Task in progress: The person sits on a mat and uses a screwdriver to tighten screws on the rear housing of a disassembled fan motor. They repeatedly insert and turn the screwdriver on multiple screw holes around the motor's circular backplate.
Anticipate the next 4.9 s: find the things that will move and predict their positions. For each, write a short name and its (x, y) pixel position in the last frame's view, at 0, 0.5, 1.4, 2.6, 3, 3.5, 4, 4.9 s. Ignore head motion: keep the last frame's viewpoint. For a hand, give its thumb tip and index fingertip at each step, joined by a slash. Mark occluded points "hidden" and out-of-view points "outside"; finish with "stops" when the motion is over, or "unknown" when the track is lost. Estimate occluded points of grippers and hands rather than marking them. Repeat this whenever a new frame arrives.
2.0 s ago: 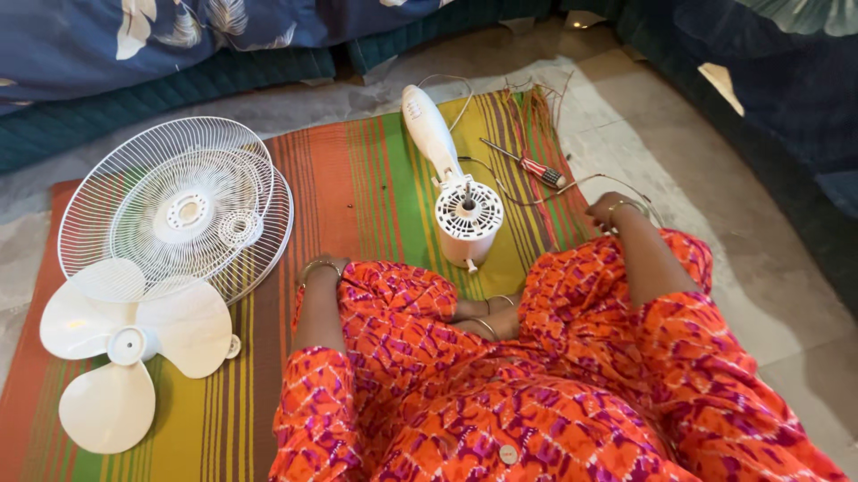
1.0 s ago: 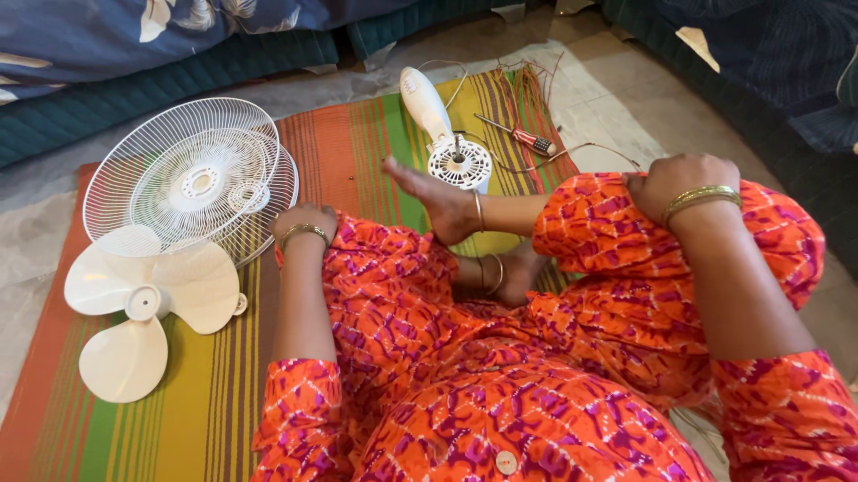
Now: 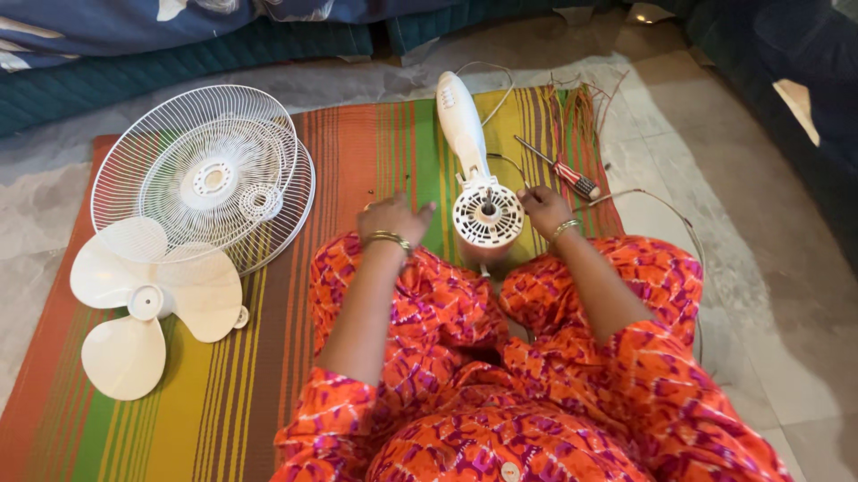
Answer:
white fan motor with stand column: (479, 181) (467, 150) (465, 120) (449, 55) (458, 63) (463, 64) (457, 76) (457, 75)
left hand: (430, 207)/(398, 211) (470, 193)/(485, 198) (469, 205)/(470, 184) (466, 195)/(462, 169) (468, 199)/(465, 170) (473, 192)/(465, 166) (474, 192)/(466, 188) (470, 191)/(470, 186)
right hand: (521, 191)/(527, 196) (504, 193)/(489, 183) (503, 189)/(495, 166) (496, 166)/(494, 144) (492, 170)/(503, 146) (495, 172)/(505, 154) (492, 179)/(500, 156) (482, 186)/(476, 178)

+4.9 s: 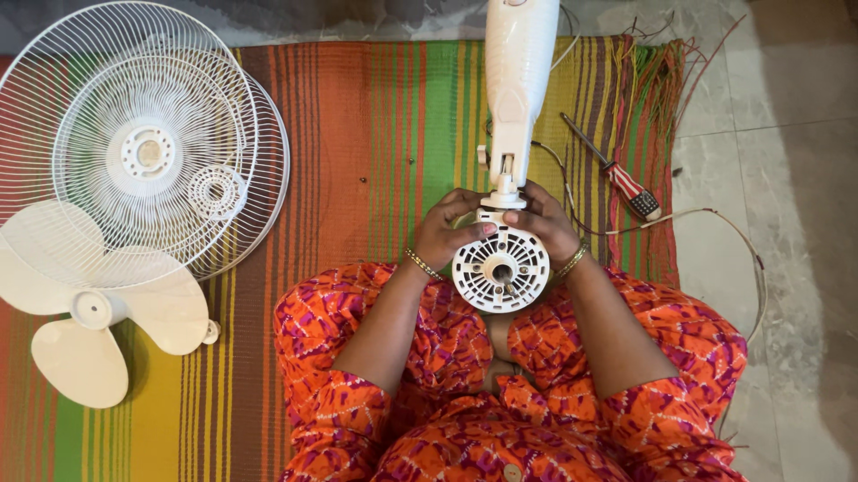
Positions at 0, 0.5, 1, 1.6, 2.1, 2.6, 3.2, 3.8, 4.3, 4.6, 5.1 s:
left hand: (493, 229)/(493, 208) (489, 233)/(489, 209) (381, 158)/(380, 145) (406, 171)/(409, 170) (431, 164)/(426, 154) (489, 250)/(486, 238) (485, 245)/(481, 240) (493, 252)/(488, 243) (491, 257)/(486, 249) (488, 257)/(482, 249) (494, 269)/(498, 256)
right hand: (509, 215)/(501, 187) (511, 218)/(502, 189) (509, 221)/(500, 192) (503, 226)/(495, 195) (503, 227)/(497, 196) (504, 226)/(494, 194) (527, 204)/(492, 186) (516, 200)/(498, 189) (506, 210)/(492, 187) (505, 226)/(492, 190) (507, 225)/(494, 188)

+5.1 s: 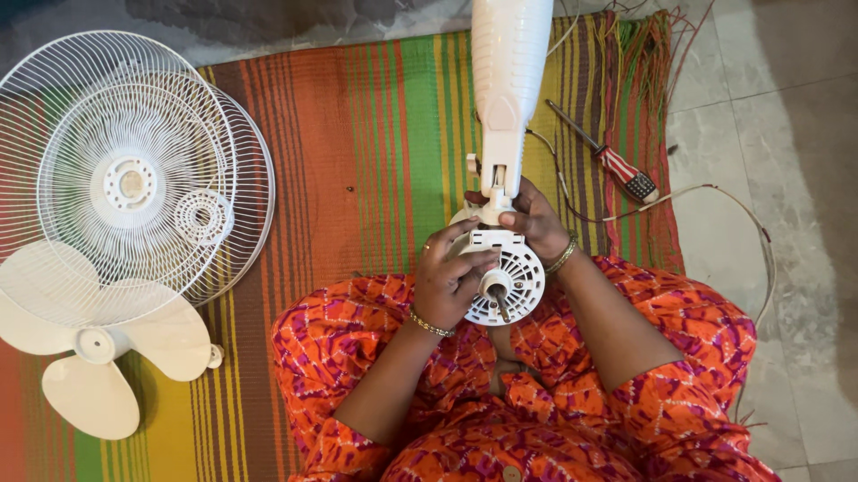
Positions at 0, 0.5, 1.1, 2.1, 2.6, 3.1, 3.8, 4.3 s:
left hand: (493, 266)/(496, 253) (496, 271)/(494, 257) (498, 272)/(480, 233) (498, 266)/(477, 221) (499, 244)/(460, 169) (499, 254)/(458, 172) (488, 247)/(452, 169) (495, 234)/(456, 157)
right hand: (504, 216)/(488, 172) (504, 214)/(486, 174) (502, 217)/(479, 179) (503, 217)/(483, 179) (499, 217)/(483, 178) (506, 221)/(483, 176) (585, 157)/(614, 136) (614, 180)/(652, 169)

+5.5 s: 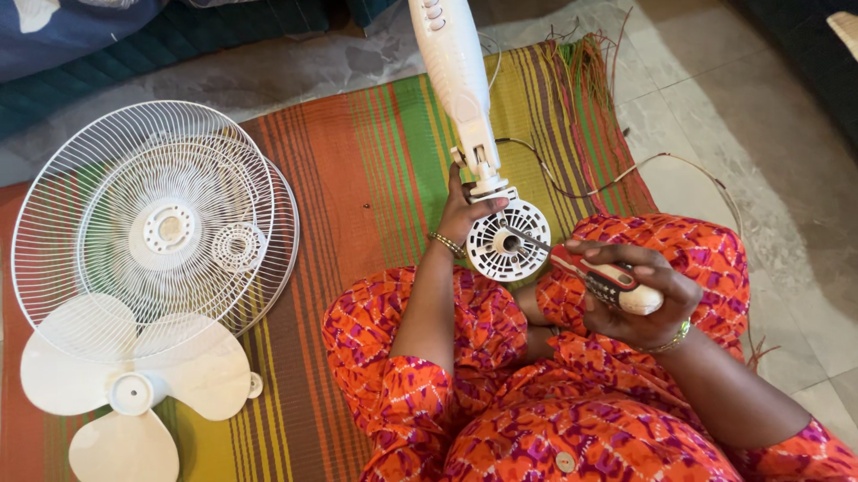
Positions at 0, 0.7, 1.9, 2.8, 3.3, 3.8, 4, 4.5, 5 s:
screwdriver with flag-pattern handle: (574, 264) (573, 257) (568, 246) (551, 244) (545, 246) (566, 250) (565, 241) stops
right hand: (585, 296)/(638, 270) (587, 291)/(640, 272) (569, 286)/(640, 245) (541, 274)/(543, 243) (538, 266)/(550, 225) (574, 273)/(562, 254) (536, 263)/(549, 230) (543, 251)/(567, 188) (561, 265)/(562, 228)

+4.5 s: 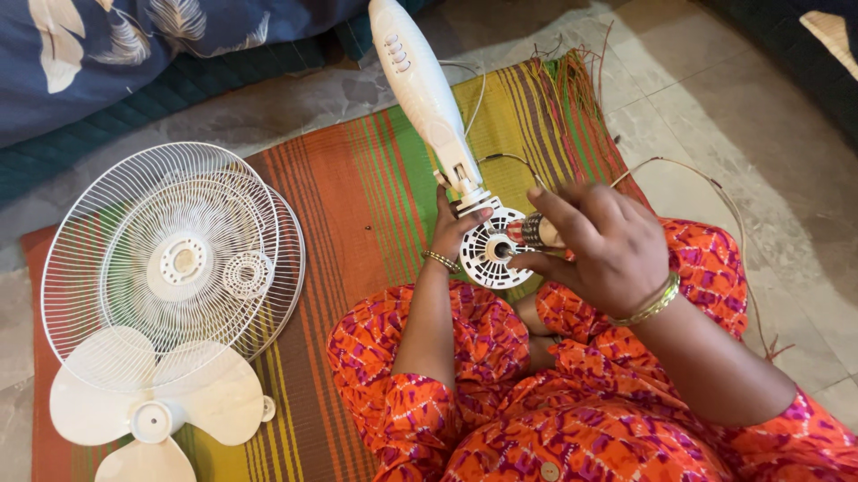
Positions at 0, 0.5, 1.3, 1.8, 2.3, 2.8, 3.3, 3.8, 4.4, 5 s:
screwdriver with flag-pattern handle: (523, 232) (521, 231) (528, 225) (532, 215) (518, 215) (518, 228) (522, 224) (522, 227) (522, 227) (516, 239)
right hand: (520, 258)/(533, 196) (536, 267)/(528, 231) (517, 248)/(548, 210) (513, 251)/(514, 213) (520, 233)/(513, 188) (522, 249)/(524, 210) (512, 248)/(539, 182) (515, 252)/(539, 195) (524, 245)/(536, 196) (535, 273)/(513, 248)

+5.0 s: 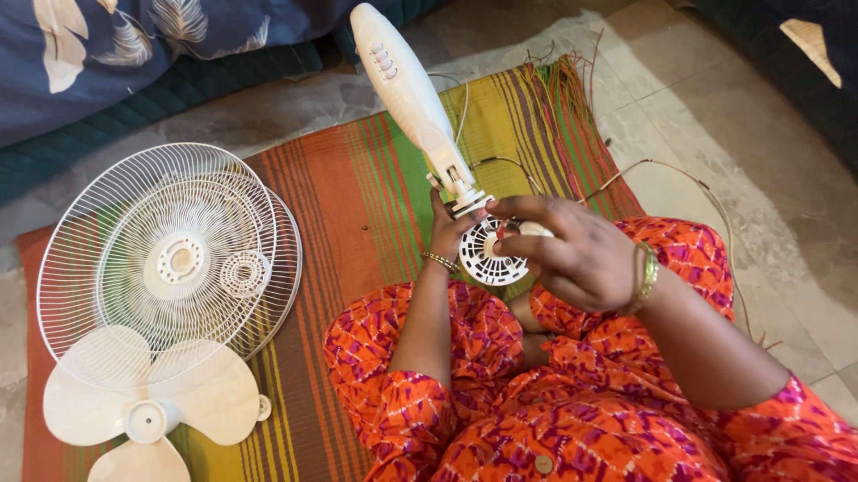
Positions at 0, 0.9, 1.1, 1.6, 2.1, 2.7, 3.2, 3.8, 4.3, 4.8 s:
screwdriver with flag-pattern handle: (512, 233) (530, 228) (523, 234) (515, 230) (520, 216) (525, 220) (510, 218) (513, 204) (516, 208) (495, 210)
right hand: (531, 267)/(509, 241) (543, 243)/(554, 192) (536, 264)/(550, 226) (522, 261)/(517, 248) (530, 235)/(549, 187) (528, 227)/(543, 197) (506, 233)/(526, 201) (511, 219)/(546, 178) (516, 232)/(511, 199) (500, 237)/(485, 207)

